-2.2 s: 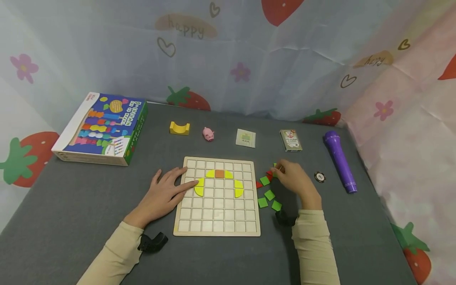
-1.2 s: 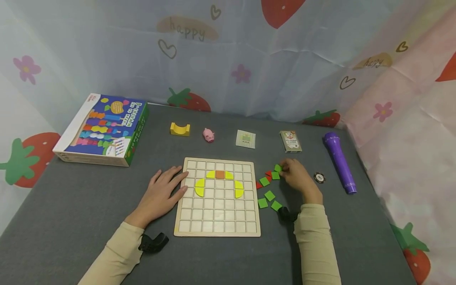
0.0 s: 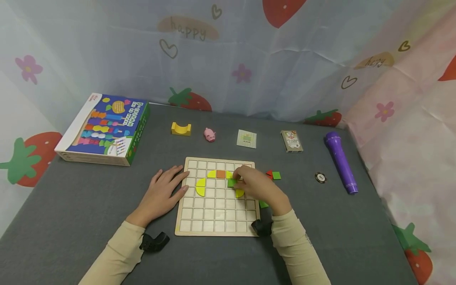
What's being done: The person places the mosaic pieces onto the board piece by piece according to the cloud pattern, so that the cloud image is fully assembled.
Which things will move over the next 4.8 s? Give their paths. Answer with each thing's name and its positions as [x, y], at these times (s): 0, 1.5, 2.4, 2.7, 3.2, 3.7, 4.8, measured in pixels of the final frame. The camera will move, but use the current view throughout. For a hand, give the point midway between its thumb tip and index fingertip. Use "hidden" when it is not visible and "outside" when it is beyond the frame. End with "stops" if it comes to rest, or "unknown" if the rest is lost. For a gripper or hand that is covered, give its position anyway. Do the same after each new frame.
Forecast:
green square tile: [276, 175] hidden [277, 178] [278, 178] [261, 174] [233, 181] [220, 183]
right hand: [230, 181] [242, 174] [271, 176] [272, 176] [256, 174] [232, 179] [220, 183]

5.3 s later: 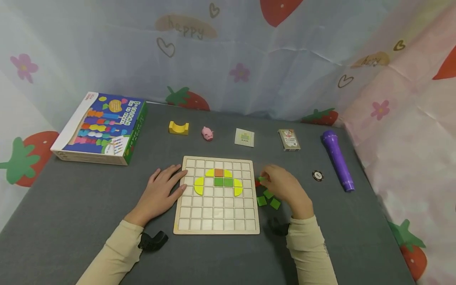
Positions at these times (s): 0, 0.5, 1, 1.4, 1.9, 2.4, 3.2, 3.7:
green square tile: [268, 194] [268, 193] [268, 190] [254, 183] [221, 180] [211, 181] stops
right hand: [254, 178] [260, 188] [263, 188] [250, 184] [220, 180] [211, 180] stops

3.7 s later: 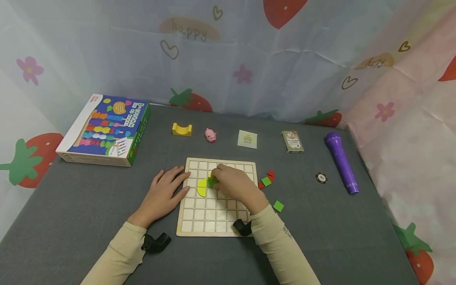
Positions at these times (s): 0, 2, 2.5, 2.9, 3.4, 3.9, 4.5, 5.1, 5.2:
green square tile: [266, 181] [242, 189] [233, 193] stops
green square tile: [278, 206] hidden hidden hidden hidden [278, 206] [271, 190] [234, 190] [228, 192]
right hand: [213, 181] [240, 190] [230, 194] [229, 194] [246, 188] [271, 202] [266, 189] [233, 189] [229, 190]

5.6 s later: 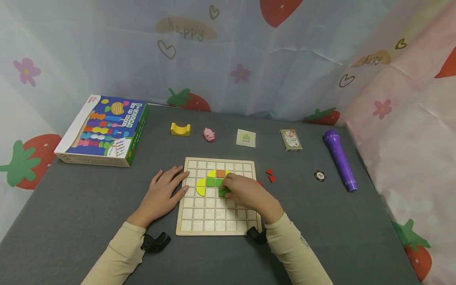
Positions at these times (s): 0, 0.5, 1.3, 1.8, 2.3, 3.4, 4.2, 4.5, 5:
green square tile: [263, 203] [263, 203] [263, 203] [263, 203] [264, 199] [214, 190] [210, 192] stops
right hand: [222, 191] [219, 191] [234, 185] [259, 198] [259, 198] [215, 190] [211, 190] [209, 176] [215, 173]

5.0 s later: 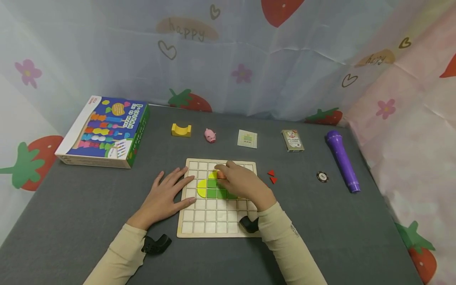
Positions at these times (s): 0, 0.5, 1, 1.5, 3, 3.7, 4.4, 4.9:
red triangle tile: [271, 173] [272, 172] [271, 174] [271, 174] [233, 204] stops
right hand: [216, 174] [261, 170] [263, 173] [263, 175] [232, 201] [229, 199] [267, 180] [268, 184]

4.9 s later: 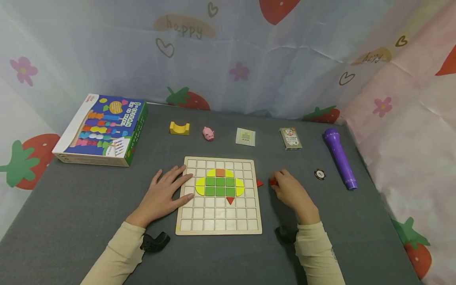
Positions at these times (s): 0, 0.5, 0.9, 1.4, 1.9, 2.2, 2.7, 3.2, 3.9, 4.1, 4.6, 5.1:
red triangle tile: [273, 182] [253, 185] [227, 198] [220, 202] [220, 201] [220, 199] [220, 200] [220, 200] [220, 200] [220, 200] [220, 200] hidden
red triangle tile: [259, 183] [259, 183] [259, 183] [259, 183] [259, 183] [259, 183] [259, 183] [259, 183] [260, 184] [260, 185] [241, 189] [211, 202]
right hand: [266, 182] [248, 185] [225, 198] [218, 200] [218, 199] [218, 197] [230, 189] [255, 180] [254, 184] [254, 183] [237, 187] [211, 200]

